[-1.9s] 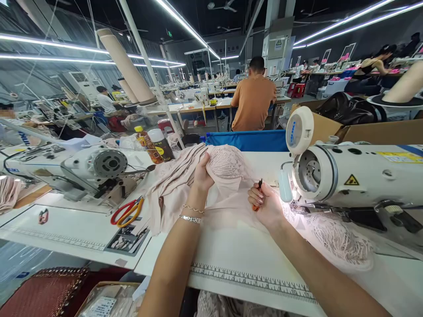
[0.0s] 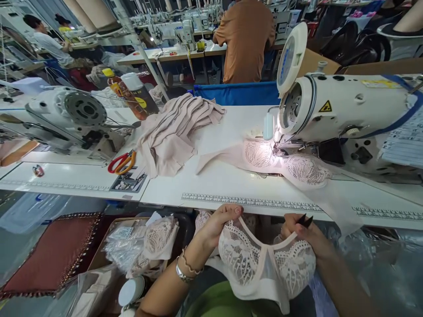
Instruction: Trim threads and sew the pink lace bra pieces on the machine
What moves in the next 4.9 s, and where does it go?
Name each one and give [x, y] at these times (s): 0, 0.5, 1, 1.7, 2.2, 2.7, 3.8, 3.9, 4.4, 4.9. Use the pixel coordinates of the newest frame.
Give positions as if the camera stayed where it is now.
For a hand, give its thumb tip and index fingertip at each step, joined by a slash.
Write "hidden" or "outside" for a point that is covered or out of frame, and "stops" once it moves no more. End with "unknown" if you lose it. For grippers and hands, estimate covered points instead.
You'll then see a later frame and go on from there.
pink lace bra piece: [264, 262] [264, 275] [294, 272] [276, 251] [270, 237] [270, 234] [288, 252] stops
small thread snips: [303, 223] [294, 240] [299, 248] [306, 257] [329, 250] [324, 241] [315, 247] [314, 246] [318, 240] [323, 231]
left hand: [243, 211]/[232, 221] [253, 213]/[240, 223] [282, 261]/[281, 258] [264, 233]/[257, 236] [248, 219]/[245, 221] [248, 220]/[246, 220] [282, 240]/[271, 246] [282, 240]/[271, 246] [280, 245]/[270, 244] [291, 234]/[289, 241]
right hand: [296, 225]/[300, 237] [302, 255]/[280, 253] unknown

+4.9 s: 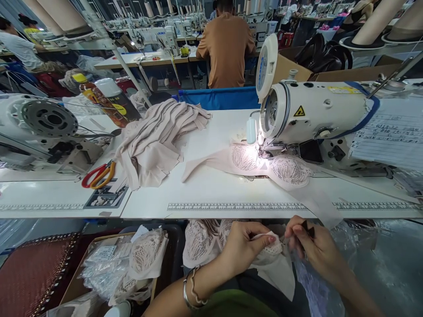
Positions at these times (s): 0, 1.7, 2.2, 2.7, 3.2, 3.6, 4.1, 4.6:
pink lace bra piece: [272, 260] [254, 260] [254, 248] [224, 227] stops
small thread snips: [307, 230] hidden [275, 237] [282, 160] [278, 167] [276, 172] [273, 172] [273, 167]
left hand: [278, 236]/[277, 244] [233, 262]/[216, 272] [239, 238]/[240, 237] [255, 172]/[252, 176] [255, 170]/[256, 171] [251, 168]/[254, 168] [244, 161]/[250, 165] [243, 159]/[250, 163]

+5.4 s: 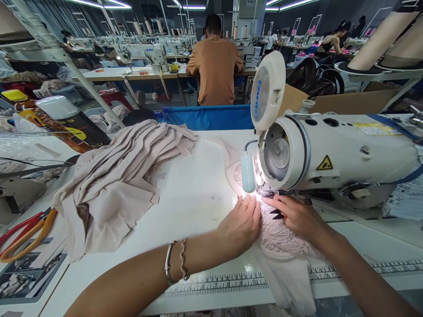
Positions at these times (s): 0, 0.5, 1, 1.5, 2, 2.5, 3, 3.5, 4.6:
pink lace bra piece: [264, 216] [255, 216] [253, 231] [251, 232] [247, 226] [238, 210] [239, 207] [237, 200] [232, 189]
left hand: [258, 220]/[259, 202] [245, 199]/[252, 200] [256, 216]/[256, 223] [267, 238]/[275, 217] [260, 225]/[258, 218] [249, 206]/[254, 214] [254, 205]/[258, 204] [254, 209]/[249, 210] [249, 209]/[259, 208]

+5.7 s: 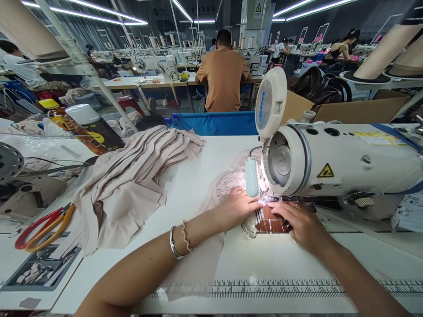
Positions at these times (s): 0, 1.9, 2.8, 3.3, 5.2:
pink lace bra piece: [235, 185] [231, 176] stops
pink lace bra piece: hidden [227, 303] [228, 281] [245, 281] [232, 283]
small thread snips: [288, 227] hidden hidden [275, 263] [236, 280]
left hand: [250, 206]/[262, 206] [174, 231]/[190, 214] [220, 286]/[212, 304] [245, 287]/[230, 305] [220, 225]/[223, 227]
right hand: [295, 218]/[270, 213] outside [327, 192]/[316, 187] [263, 261]/[263, 275] [229, 279]/[243, 298]

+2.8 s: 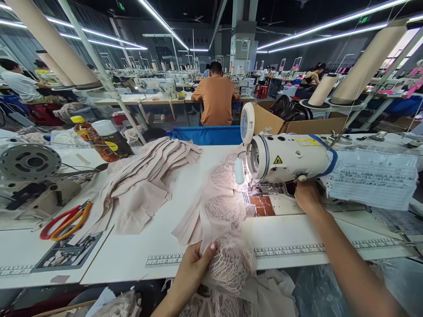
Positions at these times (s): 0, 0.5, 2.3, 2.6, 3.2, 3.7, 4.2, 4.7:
pink lace bra piece: [223, 242] [236, 242] [226, 246] [230, 239] [269, 233] [263, 231] [261, 236] [261, 235]
small thread snips: hidden [256, 228] [229, 245] [240, 239] [275, 220] [261, 204] [258, 209] [256, 211]
left hand: [218, 241]/[212, 262] [235, 243]/[226, 263] [217, 205]/[219, 211] [216, 200]/[216, 203] [260, 235]/[264, 221] [254, 215]/[249, 200] [258, 221]/[252, 205] [257, 223]/[252, 207]
right hand: [297, 185]/[290, 182] [247, 224]/[249, 241] [224, 245]/[235, 256] [232, 234]/[245, 249] [272, 231]/[277, 232] [258, 202]/[261, 206] [261, 203]/[254, 203] [263, 205]/[251, 198]

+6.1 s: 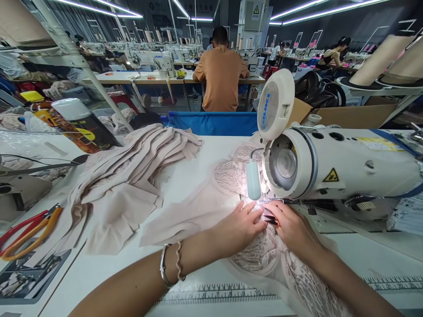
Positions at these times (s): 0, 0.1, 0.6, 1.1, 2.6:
pink lace bra piece: [274, 251] [272, 248] [267, 251] [271, 244] [272, 229]
small thread snips: [270, 219] [269, 217] [282, 254] [282, 231] hidden
left hand: [256, 228]/[261, 226] [253, 222]/[259, 226] [265, 239]/[261, 231] [268, 238]/[264, 231] [268, 233]/[260, 217]
right hand: [282, 218]/[262, 207] [279, 216]/[263, 209] [285, 244]/[281, 249] [291, 230]/[263, 207] unknown

